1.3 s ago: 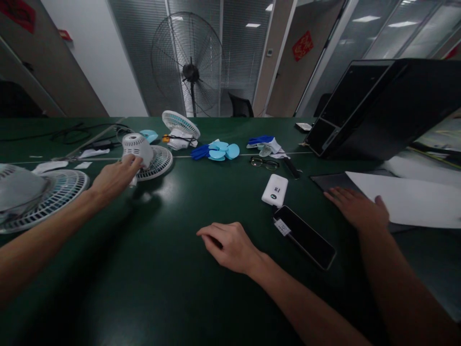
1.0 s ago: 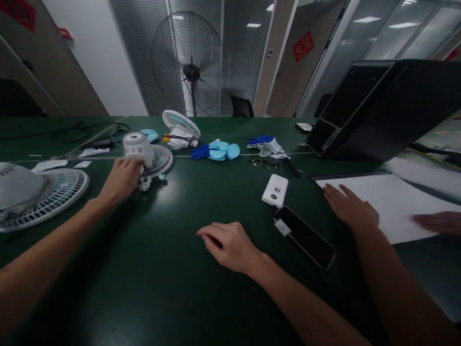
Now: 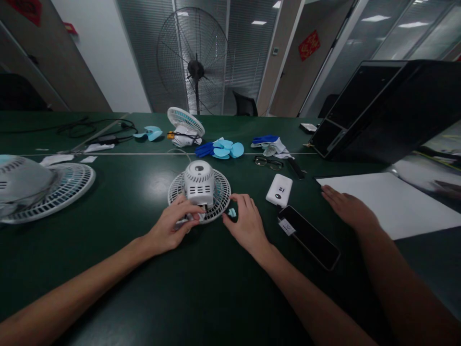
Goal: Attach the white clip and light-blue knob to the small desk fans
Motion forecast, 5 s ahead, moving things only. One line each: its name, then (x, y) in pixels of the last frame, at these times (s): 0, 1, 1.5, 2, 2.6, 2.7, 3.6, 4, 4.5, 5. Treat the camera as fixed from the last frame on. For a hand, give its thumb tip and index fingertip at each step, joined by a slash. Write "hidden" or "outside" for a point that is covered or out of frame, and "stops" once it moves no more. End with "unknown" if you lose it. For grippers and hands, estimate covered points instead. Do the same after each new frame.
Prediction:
white plastic clip: (187, 221) (192, 231) (192, 244) (176, 226) (190, 221) (188, 218) (202, 222) stops
light-blue knob: (232, 212) hidden hidden (210, 257) (218, 216) (217, 215) (209, 211) stops
left hand: (195, 218)/(203, 213) (189, 239)/(190, 227) (190, 247)/(197, 235) (183, 226)/(180, 222) (196, 220)/(188, 221) (195, 219)/(188, 219) (193, 228)/(199, 218) (198, 220)/(200, 219) (200, 218)/(201, 221) (198, 215)/(199, 226)
right hand: (230, 213)/(231, 198) (227, 213)/(222, 210) (205, 245)/(209, 241) (202, 260)/(207, 254) (215, 215)/(211, 215) (216, 216)/(211, 214) (216, 217)/(209, 211) (217, 216)/(208, 211) (217, 220)/(212, 207) (215, 220)/(210, 210)

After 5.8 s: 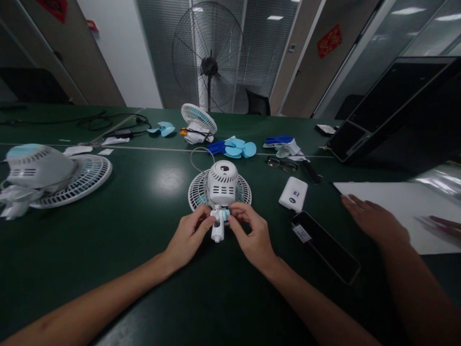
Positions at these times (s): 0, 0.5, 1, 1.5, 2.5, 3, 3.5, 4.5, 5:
right hand: (231, 219)/(228, 214) (229, 218)/(230, 226) (233, 218)/(228, 213) (232, 220)/(227, 211) (230, 218)/(227, 227) (232, 215)/(232, 215) (230, 218)/(231, 218) (231, 217)/(231, 223) (232, 219)/(228, 209)

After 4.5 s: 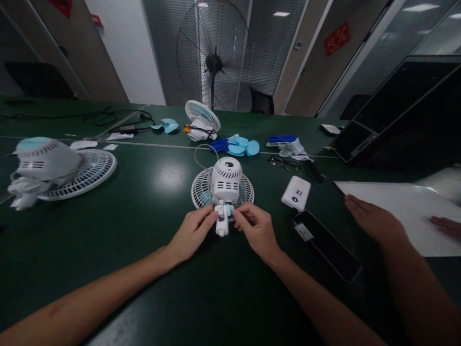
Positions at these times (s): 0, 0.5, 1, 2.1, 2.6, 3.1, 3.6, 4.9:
left hand: (219, 213)/(215, 227) (218, 214)/(214, 225) (222, 224)/(225, 209) (221, 222)/(224, 207) (221, 222)/(225, 208) stops
right hand: (233, 213)/(234, 219) (235, 215)/(231, 206) (230, 218)/(228, 212) (232, 219)/(225, 210) (233, 216)/(228, 211) (232, 218)/(226, 212) stops

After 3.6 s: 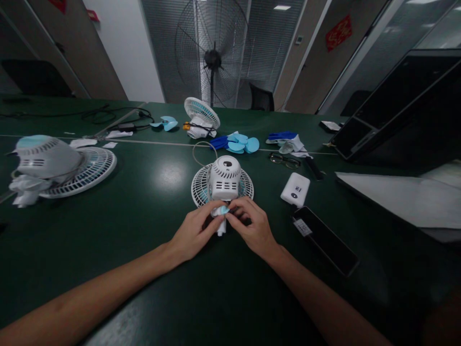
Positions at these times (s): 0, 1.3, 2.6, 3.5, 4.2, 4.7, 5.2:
right hand: (229, 216)/(228, 211) (228, 216)/(226, 211) (228, 215)/(226, 209) (228, 210)/(231, 220) (228, 210)/(232, 222) (228, 210)/(230, 218) (227, 212)/(229, 219)

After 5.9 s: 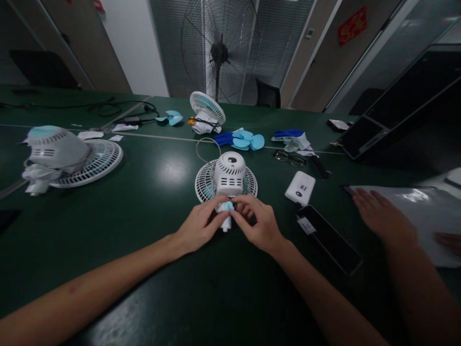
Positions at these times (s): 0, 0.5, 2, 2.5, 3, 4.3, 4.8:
small white desk fan: (228, 179) (228, 179) (170, 136) stops
white desk fan with light-blue cap: (68, 157) (68, 157) hidden (75, 155) (76, 155) (215, 183) (237, 180)
white plastic clip: (226, 219) (226, 219) (160, 151) stops
light-blue knob: (228, 206) (226, 206) (159, 143) stops
white plastic clip: (37, 185) (37, 185) hidden (60, 176) hidden (216, 213) (230, 218)
white knob with screw: hidden hidden hidden hidden hidden (189, 259) (202, 248)
right hand: (233, 212)/(231, 206) (232, 206)/(236, 219) (232, 212)/(230, 220) (230, 215)/(228, 223) (229, 216)/(227, 224) (209, 255)/(216, 230) (204, 260)/(208, 243)

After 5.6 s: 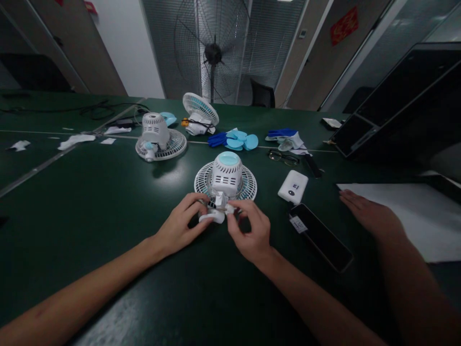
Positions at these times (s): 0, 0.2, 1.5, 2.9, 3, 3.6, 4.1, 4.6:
white plastic clip: (211, 217) (205, 212) (190, 198) (227, 231) (227, 231) (219, 226) (219, 219) (218, 219)
white knob with screw: (230, 209) (244, 194) (222, 204) (251, 200) (250, 202) (243, 199) (240, 203) (239, 204)
left hand: (208, 219)/(206, 219) (200, 214)/(201, 212) (202, 199)/(194, 193) (211, 218)/(218, 207) (216, 225)/(220, 214) (218, 241)/(222, 226) (217, 234)/(222, 221) (217, 232)/(222, 218)
right hand: (231, 216)/(229, 205) (244, 200)/(243, 191) (224, 209)/(221, 200) (250, 200)/(245, 198) (250, 202)/(244, 201) (244, 201)/(239, 198) (240, 203)/(235, 201) (239, 205)/(234, 202)

